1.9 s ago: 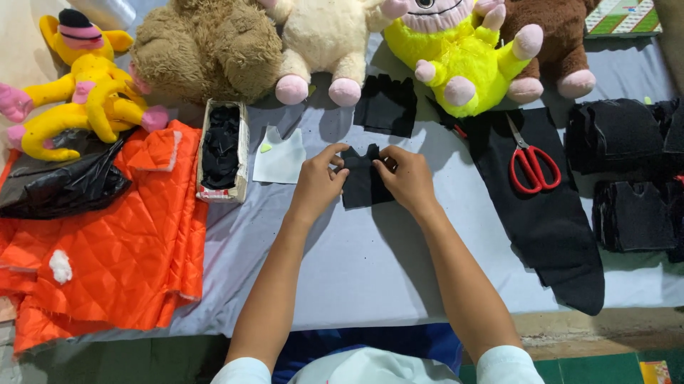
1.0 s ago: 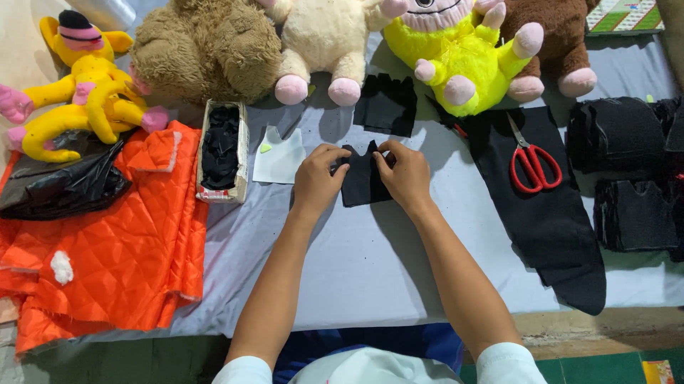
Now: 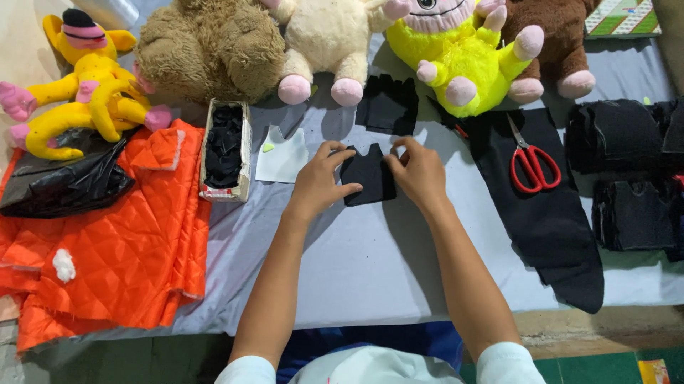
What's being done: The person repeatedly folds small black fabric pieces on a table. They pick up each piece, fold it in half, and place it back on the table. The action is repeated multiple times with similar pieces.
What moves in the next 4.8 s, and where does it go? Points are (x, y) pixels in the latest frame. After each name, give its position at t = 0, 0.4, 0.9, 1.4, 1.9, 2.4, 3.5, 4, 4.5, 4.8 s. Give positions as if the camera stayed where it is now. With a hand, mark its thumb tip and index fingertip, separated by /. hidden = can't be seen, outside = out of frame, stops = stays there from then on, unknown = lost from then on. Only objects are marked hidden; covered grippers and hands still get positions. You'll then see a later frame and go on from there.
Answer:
black vest-shaped fabric piece: (368, 178) (369, 179) (369, 179) (371, 179) (365, 167) (365, 160) (358, 164) (360, 164) (415, 171) (478, 178)
left hand: (360, 187)/(352, 155) (352, 165)/(348, 152) (345, 153)/(345, 149) (358, 166)/(353, 156) (356, 157)/(356, 142) (348, 150)/(338, 122) (353, 157)/(351, 138) (357, 156)/(357, 139) (398, 161)/(400, 145) (464, 171)/(467, 149)
right hand: (390, 159)/(396, 148) (390, 124)/(388, 124) (381, 129)/(387, 126) (379, 159)/(385, 151) (380, 150)/(379, 150) (377, 140)/(381, 119) (380, 130)/(373, 128) (372, 139)/(373, 147) (420, 147)/(419, 148) (489, 158)/(489, 149)

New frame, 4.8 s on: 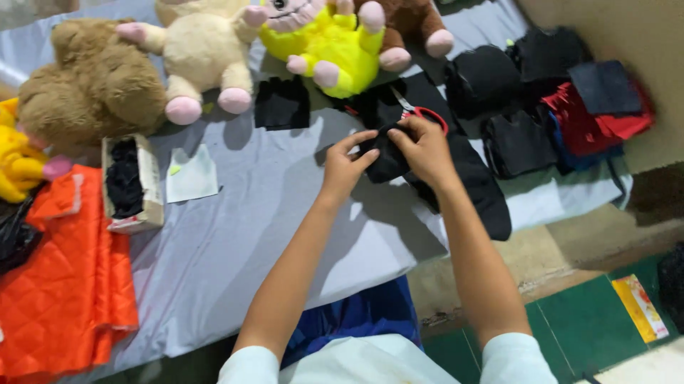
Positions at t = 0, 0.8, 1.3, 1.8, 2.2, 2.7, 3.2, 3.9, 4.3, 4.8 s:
black vest-shaped fabric piece: (386, 156) (540, 156) (539, 160) (541, 157) (547, 148) stops
black vest-shaped fabric piece: (282, 103) (282, 103) (282, 103) (282, 103) (282, 103) (282, 103) (282, 103) (282, 103) (291, 139) (286, 151)
left hand: (377, 153)/(375, 133) (535, 157)/(537, 129) (538, 161)/(536, 128) (538, 161)/(533, 126) (538, 173)/(537, 141) (389, 147)/(390, 126) (299, 153)/(299, 147) (294, 145)/(296, 138) (280, 136)/(304, 142) (283, 139)/(287, 116)
right hand: (394, 136)/(394, 129) (551, 146)/(558, 136) (555, 146)/(561, 140) (556, 145)/(564, 140) (562, 141)/(573, 124) (459, 150)/(460, 142) (326, 137)/(327, 126) (323, 137)/(310, 126) (299, 142)/(285, 139) (302, 141)/(298, 130)

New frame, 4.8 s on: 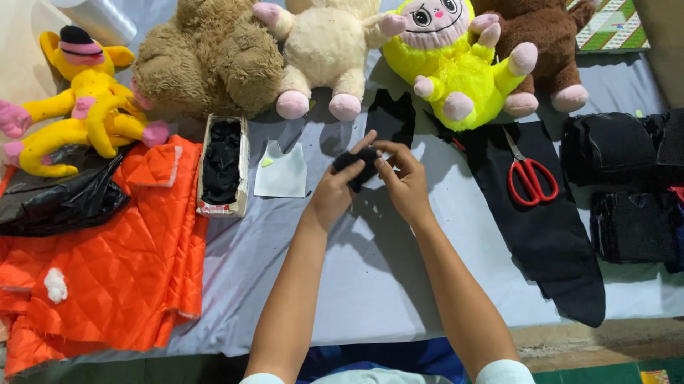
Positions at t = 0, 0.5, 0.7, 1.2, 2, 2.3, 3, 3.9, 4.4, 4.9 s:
black vest-shaped fabric piece: (357, 166) (372, 171) (371, 171) (377, 173) (383, 178) (374, 207) (379, 207) (384, 192) (377, 201) (365, 210)
left hand: (363, 158)/(370, 131) (358, 155)/(362, 147) (354, 152)/(356, 150) (358, 156)/(378, 153) (365, 168)/(365, 146) (358, 194)/(365, 174) (361, 189)/(358, 174) (381, 184)/(382, 172) (369, 184)/(372, 181) (358, 185)/(360, 174)
right hand: (379, 160)/(375, 147) (390, 158)/(378, 148) (389, 157)/(377, 143) (369, 178)/(364, 151) (390, 164)/(388, 167) (381, 190)/(382, 194) (402, 176)/(402, 171) (401, 159)/(395, 151) (387, 186)/(388, 187) (378, 188)/(381, 184)

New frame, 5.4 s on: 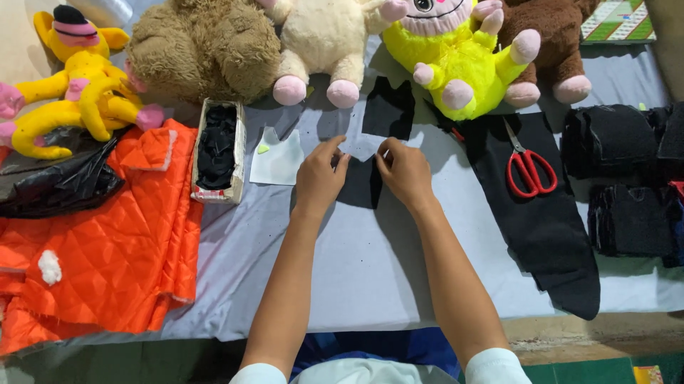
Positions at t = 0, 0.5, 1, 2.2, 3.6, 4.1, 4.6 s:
black vest-shaped fabric piece: (360, 183) (363, 178) (363, 174) (370, 187) (353, 161) (370, 164) (372, 194)
left hand: (344, 155)/(342, 139) (350, 161)/(353, 144) (351, 171)/(352, 155) (360, 206)/(360, 170) (357, 144)/(359, 131) (364, 156)/(363, 149) (355, 179)/(353, 177)
right hand: (382, 156)/(382, 154) (384, 156)/(385, 154) (376, 174)/(381, 172) (390, 205)/(382, 172) (379, 151)/(378, 137) (392, 143)/(387, 141) (386, 174)/(382, 172)

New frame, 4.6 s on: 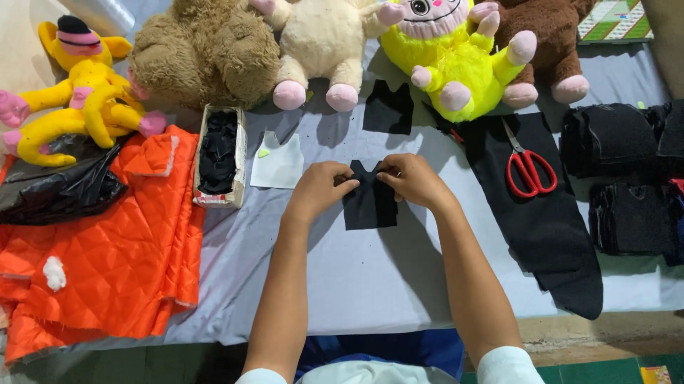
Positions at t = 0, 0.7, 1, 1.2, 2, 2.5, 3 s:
left hand: (353, 183)/(352, 180) (352, 171)/(352, 171) (351, 169)/(351, 169) (350, 169)/(350, 168) (366, 189)/(365, 171) (380, 186)/(387, 180) (378, 188)/(395, 187)
right hand: (384, 177)/(380, 175) (387, 169)/(388, 166) (385, 169)/(387, 165) (385, 168)/(388, 165) (405, 139)/(405, 132) (407, 132)/(405, 135) (398, 132)/(398, 137)

